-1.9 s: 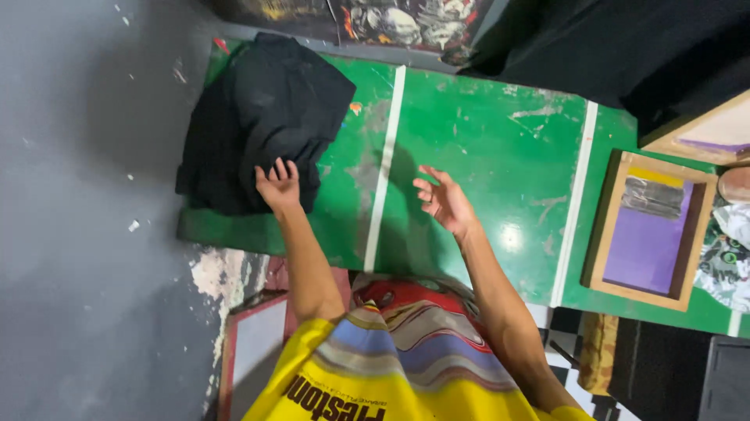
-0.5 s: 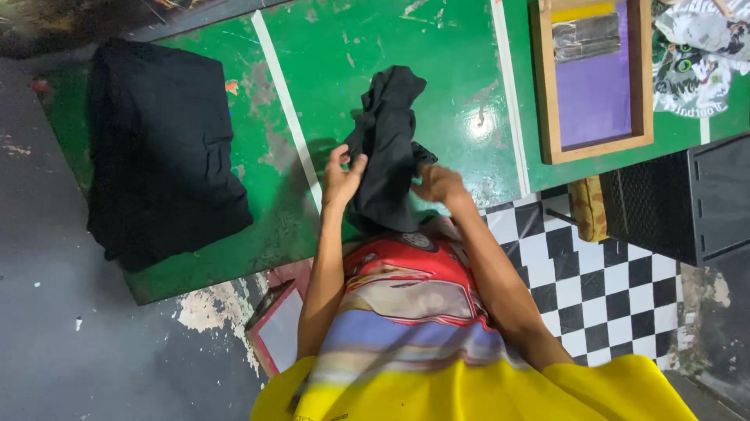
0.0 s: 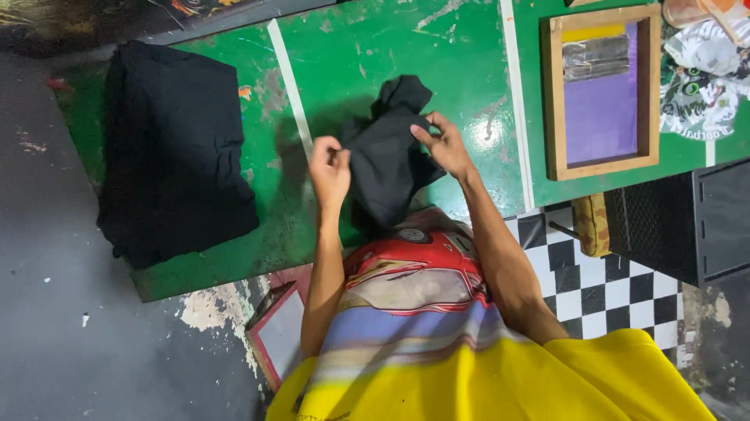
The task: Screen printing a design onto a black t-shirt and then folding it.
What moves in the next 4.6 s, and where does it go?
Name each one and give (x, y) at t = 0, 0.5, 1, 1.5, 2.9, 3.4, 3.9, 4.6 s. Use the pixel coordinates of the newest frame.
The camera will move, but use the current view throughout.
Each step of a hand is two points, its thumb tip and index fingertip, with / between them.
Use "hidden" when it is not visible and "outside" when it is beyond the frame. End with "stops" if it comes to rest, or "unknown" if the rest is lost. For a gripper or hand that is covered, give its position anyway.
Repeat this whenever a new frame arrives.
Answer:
crumpled black t-shirt: (386, 156) (382, 153) (383, 147) (398, 158) (378, 173) (397, 184) (396, 172) (412, 183)
left hand: (350, 155)/(345, 152) (357, 153)/(353, 144) (384, 175)/(378, 166) (378, 154)/(366, 122) (325, 151)/(333, 140) (351, 157)/(356, 136) (397, 194)/(384, 187) (381, 196)/(388, 188)
right hand: (414, 128)/(422, 129) (386, 164)/(393, 129) (401, 173)/(399, 169) (422, 214)/(411, 174) (416, 191)/(421, 200) (412, 178)/(411, 134) (397, 209)/(399, 147) (427, 208)/(436, 147)

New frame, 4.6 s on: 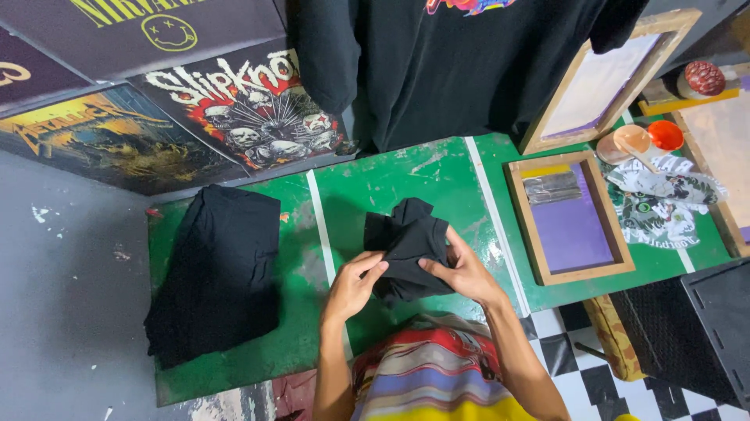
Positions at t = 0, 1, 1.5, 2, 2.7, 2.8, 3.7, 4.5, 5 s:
crumpled black t-shirt: (408, 250) (408, 264) (400, 247) (412, 247) (418, 250) (426, 249) (416, 249) (416, 253) (411, 255)
left hand: (386, 264)/(391, 259) (398, 265)/(411, 274) (385, 248)/(376, 254) (385, 263)/(381, 249) (376, 274)/(384, 259) (375, 278)/(379, 254) (363, 263)/(365, 261) (376, 256)/(372, 260) (393, 296)/(394, 270)
right hand: (420, 266)/(421, 220) (451, 238)/(415, 267) (408, 237)/(413, 249) (418, 251)/(437, 251) (470, 261)/(499, 250) (486, 252)/(491, 243) (467, 238)/(422, 260) (428, 260)/(443, 255) (416, 282)/(414, 286)

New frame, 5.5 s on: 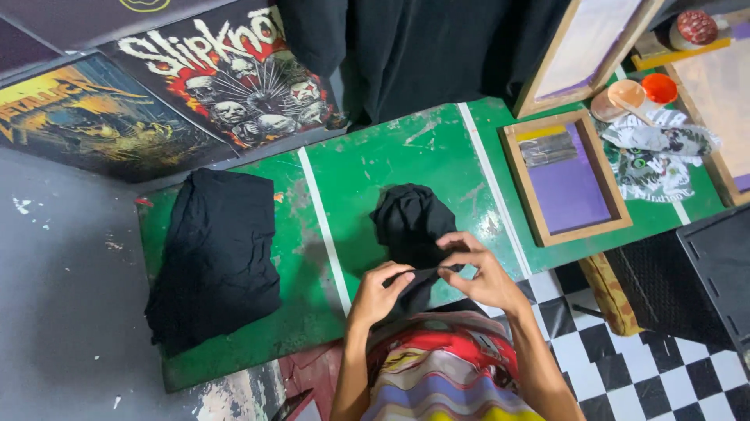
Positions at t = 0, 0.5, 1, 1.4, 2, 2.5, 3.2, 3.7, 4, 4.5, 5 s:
crumpled black t-shirt: (415, 237) (434, 238) (449, 223) (447, 227) (430, 229) (424, 218) (433, 231) (450, 225) (459, 224) (436, 227) (449, 216)
left hand: (414, 276)/(417, 272) (435, 272)/(432, 263) (499, 245)/(500, 230) (520, 264)/(526, 256) (488, 256)/(503, 247) (423, 236)/(431, 228) (447, 256)/(455, 251) (466, 238)/(467, 235) (469, 234)/(459, 225) (420, 224)/(409, 213) (430, 222)/(441, 196)
right hand: (438, 277)/(434, 269) (467, 249)/(462, 244) (494, 217)/(496, 222) (503, 241)/(502, 226) (476, 236)/(475, 243) (449, 206)/(446, 209) (469, 222)/(461, 225) (477, 233)/(462, 222) (476, 240)/(471, 234) (470, 229)/(468, 232) (448, 225)/(444, 168)

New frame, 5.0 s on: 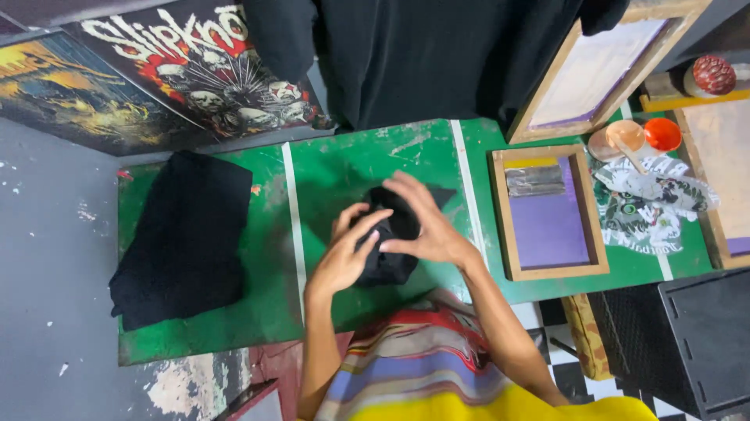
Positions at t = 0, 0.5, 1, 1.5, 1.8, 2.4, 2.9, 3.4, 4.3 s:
crumpled black t-shirt: (391, 234) (382, 230) (385, 235) (409, 229) (417, 230) (399, 224) (395, 230) (396, 226) (390, 231)
left hand: (372, 237)/(386, 213) (370, 251)/(371, 230) (376, 251)/(371, 226) (411, 266)/(406, 246) (407, 252)/(407, 250) (397, 260)/(393, 253) (372, 249)/(372, 252) (369, 250)/(362, 236) (377, 265)/(375, 245)
right hand: (381, 244)/(385, 186) (389, 232)/(382, 227) (377, 255)/(377, 250) (462, 213)/(459, 209) (473, 215)/(471, 205) (393, 260)/(387, 246) (424, 224)/(425, 217) (373, 258)/(374, 252) (375, 274)/(366, 263)

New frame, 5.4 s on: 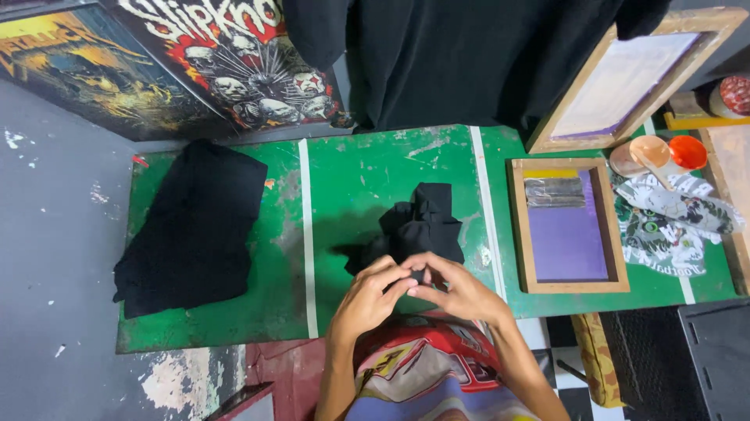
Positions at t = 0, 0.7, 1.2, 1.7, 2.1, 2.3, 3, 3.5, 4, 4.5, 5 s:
crumpled black t-shirt: (412, 237) (416, 237) (414, 223) (403, 231) (413, 233) (411, 224) (408, 218) (408, 241) (450, 261) (454, 240) (453, 243)
left hand: (412, 280)/(412, 278) (393, 269)/(380, 276) (386, 258)/(377, 265) (368, 194)/(363, 207) (373, 198)/(374, 200) (392, 212)/(393, 210) (368, 219)/(374, 220) (406, 243)/(407, 258) (424, 250)/(467, 249) (439, 263)/(432, 250) (432, 271)/(426, 255)
right hand: (410, 297)/(404, 263) (458, 240)/(453, 231) (417, 251)/(422, 250) (441, 267)/(458, 272) (444, 243)/(434, 236) (421, 233)/(414, 216) (449, 188)/(447, 178) (453, 224)/(449, 240) (520, 242)/(465, 252) (458, 254)/(460, 250) (448, 265)/(468, 248)

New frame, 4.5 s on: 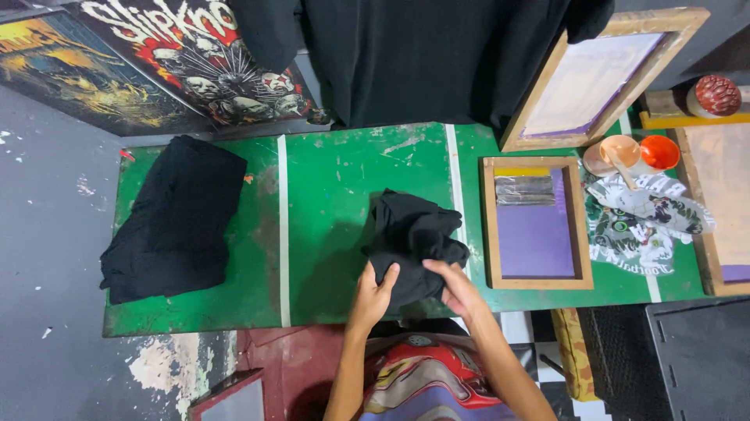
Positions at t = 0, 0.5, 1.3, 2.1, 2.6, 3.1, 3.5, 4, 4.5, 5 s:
crumpled black t-shirt: (412, 246) (414, 248) (377, 253) (358, 241) (389, 258) (392, 255) (393, 255) (367, 258) (351, 238) (348, 242)
left hand: (393, 270)/(388, 255) (394, 275)/(390, 259) (311, 277)/(297, 255) (282, 261)/(281, 253) (349, 260)/(355, 269) (376, 267)/(385, 266) (378, 259)/(390, 258) (304, 256)/(305, 256) (325, 257)/(336, 244) (315, 247)/(324, 248)
right hand: (416, 260)/(423, 254) (399, 272)/(428, 254) (411, 279)/(450, 281) (346, 298)/(344, 293) (423, 270)/(402, 284) (425, 267)/(409, 271) (392, 274)/(419, 255) (413, 242)/(416, 240) (326, 259)/(326, 252) (328, 262)/(333, 248)

